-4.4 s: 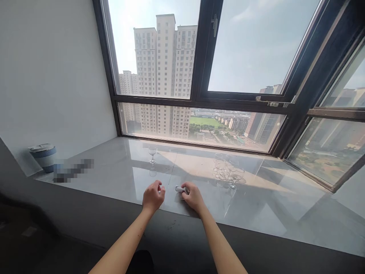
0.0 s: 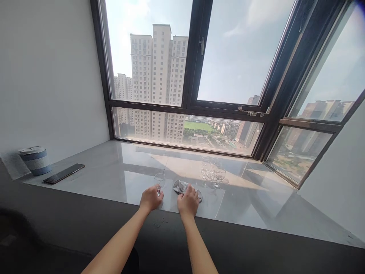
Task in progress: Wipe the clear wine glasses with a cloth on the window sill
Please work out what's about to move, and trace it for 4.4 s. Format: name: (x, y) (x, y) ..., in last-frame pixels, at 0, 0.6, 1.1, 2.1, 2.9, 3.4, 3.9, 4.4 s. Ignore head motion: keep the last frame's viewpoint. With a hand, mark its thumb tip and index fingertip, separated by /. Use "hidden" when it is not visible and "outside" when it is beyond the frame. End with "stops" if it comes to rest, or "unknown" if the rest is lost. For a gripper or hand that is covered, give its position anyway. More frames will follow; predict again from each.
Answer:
grey cloth: (182, 189) (180, 188) (182, 188) (154, 177) hidden hidden hidden (155, 178)
right hand: (184, 194)/(189, 185) (185, 194)/(189, 184) (188, 191)/(190, 181) (157, 179)/(156, 167) (149, 177)/(154, 167) (151, 176)/(154, 167) (149, 175)/(151, 166) (155, 171)/(153, 166)

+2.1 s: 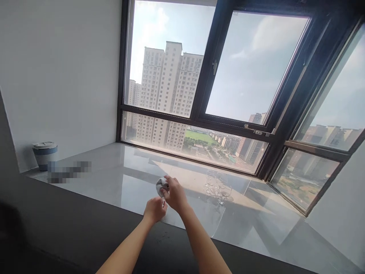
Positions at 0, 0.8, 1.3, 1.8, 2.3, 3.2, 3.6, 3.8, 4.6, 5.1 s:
grey cloth: (163, 186) hidden hidden hidden (163, 188) (165, 197) (157, 199) (163, 195) (171, 197) (171, 197)
clear wine glass: (163, 191) hidden hidden hidden (163, 191) (158, 189) (142, 185) (144, 185) (172, 176) (194, 182)
left hand: (164, 203)/(163, 205) (164, 204)/(165, 202) (163, 204)/(163, 205) (160, 201)/(162, 202) (163, 199)/(163, 202) (161, 196)/(162, 199) (153, 189)/(154, 195) (153, 189)/(155, 191) (159, 194)/(154, 186) (161, 194)/(157, 190)
right hand: (165, 189)/(165, 176) (157, 186)/(162, 175) (159, 185)/(162, 176) (157, 183)/(159, 175) (163, 180)/(161, 175) (172, 188)/(173, 183) (163, 190)/(166, 184) (165, 189)/(170, 182) (172, 175)/(183, 164) unknown

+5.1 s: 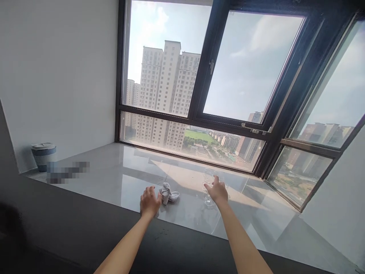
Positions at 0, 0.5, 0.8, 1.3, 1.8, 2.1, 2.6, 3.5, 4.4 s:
grey cloth: (169, 194) (169, 194) (169, 194) (168, 195) (194, 209) (200, 212) stops
clear wine glass: (191, 180) (208, 185) (208, 185) (209, 186) (209, 186) (209, 186) (209, 186) (207, 185) hidden
left hand: (158, 192)/(155, 188) (158, 193)/(155, 189) (158, 193)/(156, 190) (163, 201)/(169, 197) (159, 198)/(163, 195) (161, 197)/(162, 199) (162, 196)/(162, 198) (210, 186)/(201, 177) unknown

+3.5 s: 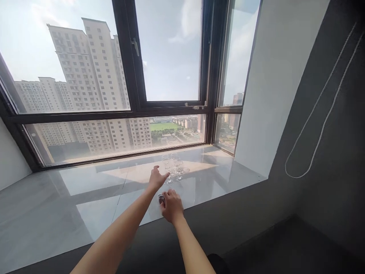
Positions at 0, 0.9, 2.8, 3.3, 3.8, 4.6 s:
clear wine glass: hidden hidden (104, 180) (98, 186) stops

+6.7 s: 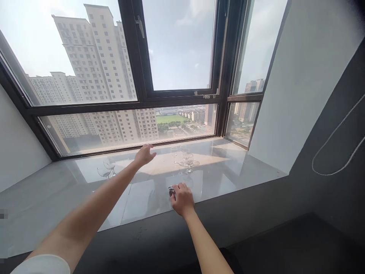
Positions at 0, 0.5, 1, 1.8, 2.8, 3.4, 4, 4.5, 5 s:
clear wine glass: (187, 161) (188, 161) (129, 172) (100, 185) stops
clear wine glass: hidden hidden hidden hidden (185, 162) (185, 160) (151, 167) (125, 169) (124, 169)
left hand: (156, 153)/(153, 148) (194, 158)/(185, 154) (137, 166)/(129, 163) (107, 180)/(86, 179) (95, 209)/(94, 211) (94, 210)/(94, 212) (109, 209)/(108, 198) (109, 208)/(107, 198) unknown
right hand: (174, 194)/(173, 189) (174, 195)/(174, 190) (175, 195)/(173, 190) (175, 194)/(173, 190) (182, 159)/(191, 153) (181, 158)/(189, 153) (146, 164)/(152, 157) (121, 166)/(129, 159) (120, 166)/(128, 158)

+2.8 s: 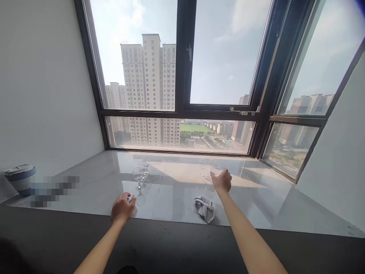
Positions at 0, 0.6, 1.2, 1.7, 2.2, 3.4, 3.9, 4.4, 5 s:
clear wine glass: (216, 177) (214, 175) (180, 172) (157, 168) (156, 168) hidden hidden hidden hidden
clear wine glass: hidden hidden hidden (201, 172) (201, 172) (194, 171) (153, 170) (150, 170) hidden
left hand: (133, 196)/(131, 198) (133, 197)/(132, 199) (142, 200)/(142, 190) (143, 199)/(141, 190) unknown
right hand: (213, 172)/(223, 168) (210, 171)/(218, 168) (177, 168)/(182, 164) (155, 165)/(161, 160) (154, 165)/(160, 159) (192, 164)/(191, 165) (155, 167)/(155, 167) (150, 166)/(154, 160) (206, 162)/(212, 158)

